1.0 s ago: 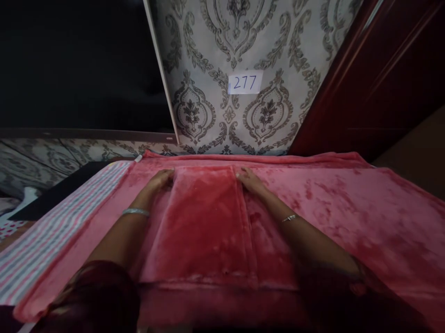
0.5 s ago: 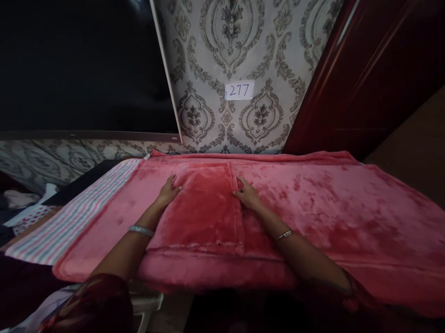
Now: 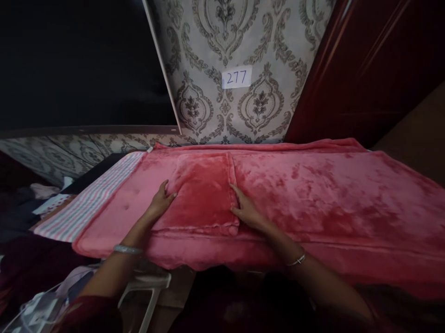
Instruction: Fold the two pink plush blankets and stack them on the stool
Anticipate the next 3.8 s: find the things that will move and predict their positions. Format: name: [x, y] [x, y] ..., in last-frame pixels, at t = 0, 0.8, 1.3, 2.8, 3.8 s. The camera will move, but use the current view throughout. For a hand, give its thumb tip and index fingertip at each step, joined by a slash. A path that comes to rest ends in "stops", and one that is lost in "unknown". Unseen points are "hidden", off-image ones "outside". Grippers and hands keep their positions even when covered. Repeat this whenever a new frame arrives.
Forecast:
pink plush blanket: [264, 192] [266, 193] [268, 193] [261, 197] [255, 198]
left hand: [179, 193]/[169, 180] [179, 209]/[172, 190] [216, 224]/[219, 225] [220, 229]/[226, 224] [227, 232]/[232, 226]
right hand: [230, 209]/[227, 185] [237, 224]/[231, 207] [243, 225]/[232, 222] [229, 157]/[226, 156] [228, 159]/[229, 151]

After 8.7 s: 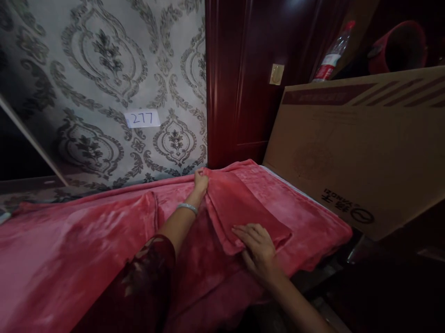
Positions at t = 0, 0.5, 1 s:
right hand: [244, 246]/[229, 232] [232, 271]/[214, 253] [221, 272]/[206, 259]

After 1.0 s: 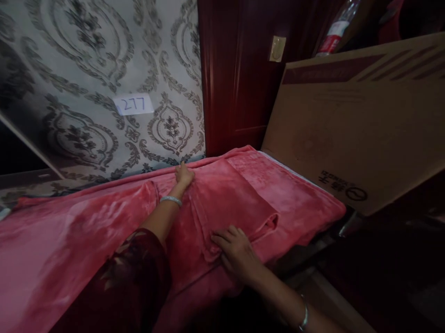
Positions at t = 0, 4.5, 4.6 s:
pink plush blanket: [186, 227] [182, 234] [182, 234]
left hand: [197, 172]/[189, 161] [202, 200]/[200, 200] [206, 205]/[205, 199]

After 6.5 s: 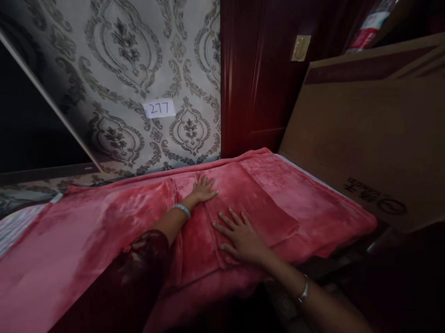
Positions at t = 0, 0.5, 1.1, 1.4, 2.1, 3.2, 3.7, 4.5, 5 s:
pink plush blanket: [196, 227] [197, 230] [191, 217] [195, 210] [193, 205] [195, 222] [195, 225] [199, 220] [193, 219]
left hand: [218, 192]/[213, 180] [223, 196]/[219, 184] [238, 232]/[235, 207] [235, 214]/[233, 203] [251, 183]/[243, 173] [212, 182]/[207, 174] unknown
right hand: [219, 247]/[212, 224] [218, 255]/[210, 236] [263, 227]/[262, 211] [259, 203]/[256, 190] [247, 210]/[249, 196] [251, 208]/[252, 196] [218, 261]/[215, 234] [221, 234]/[216, 215] [192, 269]/[180, 246]

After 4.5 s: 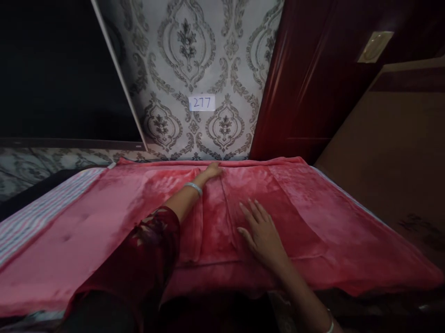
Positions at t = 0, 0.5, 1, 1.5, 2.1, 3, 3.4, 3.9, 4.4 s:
left hand: [221, 171]/[221, 164] [194, 174]/[196, 168] [198, 177]/[198, 171] unknown
right hand: [239, 229]/[238, 210] [208, 251]/[200, 228] [193, 267]/[188, 241] [193, 247]/[192, 224] [196, 246]/[187, 230] [195, 259]/[193, 232] [225, 248]/[220, 231] [244, 252]/[231, 230] [230, 247]/[222, 234]

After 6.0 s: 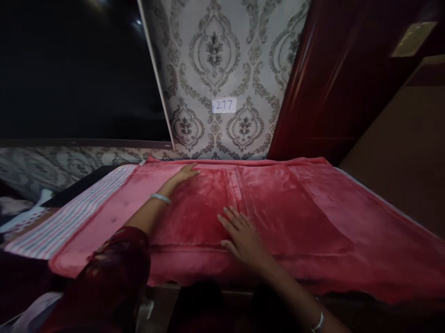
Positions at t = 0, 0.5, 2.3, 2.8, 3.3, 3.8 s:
pink plush blanket: [238, 203] [237, 208] [278, 210] [277, 214] [280, 198] [248, 175]
left hand: [199, 173]/[197, 164] [171, 204]/[171, 200] [281, 167]/[278, 164] [281, 165]/[273, 164] [279, 144]/[273, 145] [205, 134]/[204, 127]
right hand: [222, 242]/[217, 219] [210, 249]/[205, 225] [340, 225]/[318, 221] [333, 226]/[334, 218] [334, 221]/[341, 202] [321, 162]/[314, 135]

